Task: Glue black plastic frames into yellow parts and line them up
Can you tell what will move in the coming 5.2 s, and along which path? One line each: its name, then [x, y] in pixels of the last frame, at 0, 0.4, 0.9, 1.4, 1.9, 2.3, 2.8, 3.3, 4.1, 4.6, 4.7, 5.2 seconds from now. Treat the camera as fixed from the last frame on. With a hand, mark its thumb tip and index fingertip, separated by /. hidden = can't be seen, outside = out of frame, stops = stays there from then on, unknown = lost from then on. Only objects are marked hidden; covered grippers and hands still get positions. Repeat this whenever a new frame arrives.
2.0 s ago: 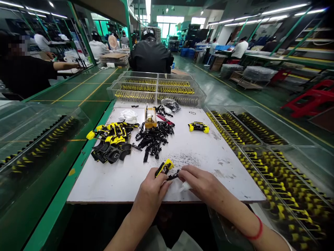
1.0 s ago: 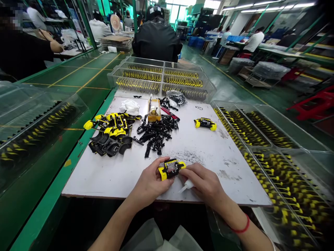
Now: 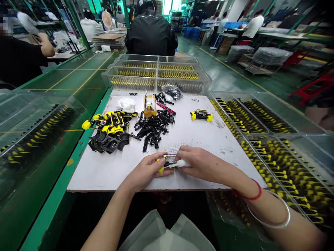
white glue bottle: [182, 164] [182, 161] [181, 165] [190, 157] [190, 158] stops
left hand: [167, 159]/[171, 152] [167, 159]/[172, 153] [170, 161]/[170, 153] [171, 163]/[170, 152] [171, 165]/[170, 153] [170, 166]/[169, 153] [168, 166]/[168, 153] [170, 165]/[167, 151] [169, 163]/[167, 152] [168, 161]/[167, 151] [169, 162]/[166, 152] [173, 165]/[167, 152]
right hand: [183, 165]/[179, 165] [183, 163]/[178, 163] [182, 165]/[178, 164] [179, 160]/[177, 157] [177, 164]/[179, 161] [176, 163]/[178, 160] [177, 164]/[178, 162] [176, 165]/[177, 160] [177, 165]/[179, 163] [179, 166]/[180, 169] stops

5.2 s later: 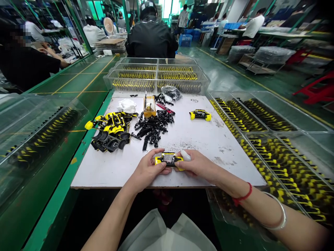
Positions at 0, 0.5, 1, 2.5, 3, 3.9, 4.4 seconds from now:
yellow and black plastic housing: [169, 159] [174, 156] [175, 158] [159, 153] stops
white glue bottle: [185, 155] [191, 154] [193, 150] [181, 136] [177, 144] stops
left hand: [171, 162]/[166, 150] [164, 166]/[172, 153] [167, 168]/[175, 156] [160, 163]/[153, 149] stops
right hand: [175, 164]/[177, 164] [178, 160]/[180, 162] [181, 155]/[186, 157] [172, 136]/[177, 129] [169, 142]/[169, 142] stops

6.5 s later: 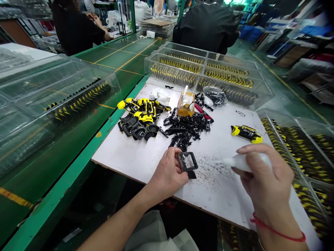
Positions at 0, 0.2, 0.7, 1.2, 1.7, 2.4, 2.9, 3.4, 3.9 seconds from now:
yellow and black plastic housing: [188, 162] [189, 163] [189, 163] [189, 163] [188, 162] [188, 162] [189, 163] [192, 160] [199, 163]
white glue bottle: [248, 162] [259, 123] [202, 100] [245, 152] [245, 157] [258, 160] [214, 88] [211, 149] [239, 177]
thin metal pick tool: hidden hidden [188, 102] [202, 148] [204, 151] [209, 155] [195, 97] hidden hidden
left hand: [190, 174]/[183, 154] [187, 173]/[183, 153] [186, 174]/[183, 154] [188, 173]/[182, 154] [186, 173]/[182, 154] [186, 173]/[182, 153] [183, 175]/[183, 155] [180, 172]/[188, 146] [188, 169]/[187, 150]
right hand: [257, 147]/[246, 148] [253, 122]/[252, 122] [196, 99]/[195, 100] [218, 141]/[219, 142] [216, 147]/[218, 147] [227, 148]/[228, 148] [205, 88]/[204, 88] [194, 150]/[190, 144] [218, 170]/[216, 164]

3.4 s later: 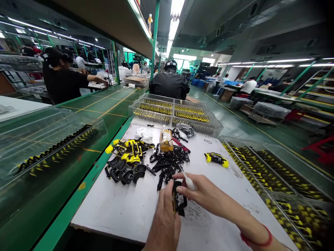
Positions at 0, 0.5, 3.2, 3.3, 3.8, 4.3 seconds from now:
yellow and black plastic housing: [178, 197] [179, 196] [216, 160] stops
white glue bottle: [189, 183] [216, 206] [248, 189] [230, 186] [221, 198] [209, 213]
yellow and black plastic housing: [115, 149] [115, 149] [109, 143] [110, 149] [146, 197] [169, 199]
black plastic frame: hidden hidden hidden hidden [173, 180] [188, 206]
left hand: [171, 214]/[172, 182] [177, 209]/[171, 187] [105, 146]/[98, 147] [110, 152]/[99, 152] [144, 198]/[141, 186] [171, 206]/[173, 195]
right hand: [177, 187]/[173, 180] [200, 203]/[198, 197] [230, 186]/[229, 184] [215, 182]/[215, 183] [175, 185]/[176, 181] [195, 208]/[186, 200]

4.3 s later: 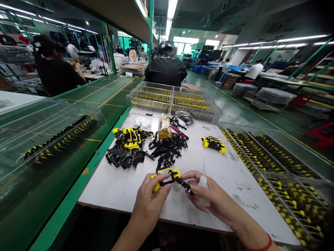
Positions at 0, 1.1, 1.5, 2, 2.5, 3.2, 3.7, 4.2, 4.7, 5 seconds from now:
white glue bottle: [203, 188] [208, 205] [202, 215] [192, 211] [194, 192] [190, 192] [189, 203] [196, 194] [198, 189] [197, 189]
yellow and black plastic housing: [166, 178] [173, 184] [175, 187] [175, 186] [174, 188] [173, 187] [173, 187] [175, 189] [177, 191] [178, 192]
black plastic frame: [183, 184] [182, 191] [179, 197] [176, 192] [175, 193] [174, 192] [174, 193] [178, 195] [180, 196] [180, 198]
left hand: [168, 184]/[170, 176] [170, 186]/[174, 186] [169, 184]/[169, 176] [170, 186]/[170, 176] [172, 184]/[172, 178] [172, 183]/[176, 180] [174, 184]/[176, 179] [180, 191]/[174, 179] stops
right hand: [190, 185]/[183, 180] [200, 195]/[194, 198] [190, 198]/[184, 198] [187, 196]/[181, 194] [184, 193]/[184, 196] [187, 194]/[183, 192] [185, 196]/[184, 197] [187, 193]/[186, 194] [184, 195]/[185, 189] [185, 197]/[186, 191]

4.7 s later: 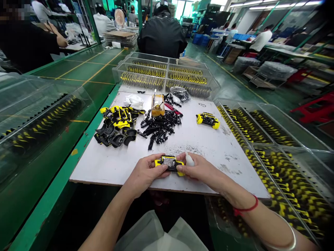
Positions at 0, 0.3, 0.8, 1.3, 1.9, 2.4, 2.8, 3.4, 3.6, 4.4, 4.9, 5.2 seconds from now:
white glue bottle: [189, 160] [188, 161] [187, 161] [187, 160] [186, 159] [186, 160] [187, 162] [189, 162] [190, 160] [197, 164] [189, 154] [184, 152]
yellow and black plastic housing: [169, 164] [169, 165] [168, 164] [169, 163] [169, 163] [169, 163] [169, 164] [169, 164] [171, 162] [177, 165] [172, 171] [171, 170]
left hand: [170, 165]/[167, 154] [171, 166]/[168, 154] [169, 165]/[167, 154] [169, 164]/[167, 154] [170, 165]/[168, 155] [169, 164]/[162, 153] [169, 165]/[161, 152] [168, 162]/[160, 152] [163, 160]/[156, 150] [165, 174]/[178, 162] [170, 174]/[171, 163] [172, 180]/[160, 149]
right hand: [175, 167]/[176, 162] [176, 169]/[177, 163] [175, 167]/[177, 163] [175, 167]/[177, 163] [176, 168]/[178, 164] [176, 169]/[177, 164] [176, 170]/[179, 163] [178, 169]/[178, 165] [179, 166]/[180, 163] [184, 166]/[184, 167] [175, 158]/[176, 159] [172, 157]/[173, 158]

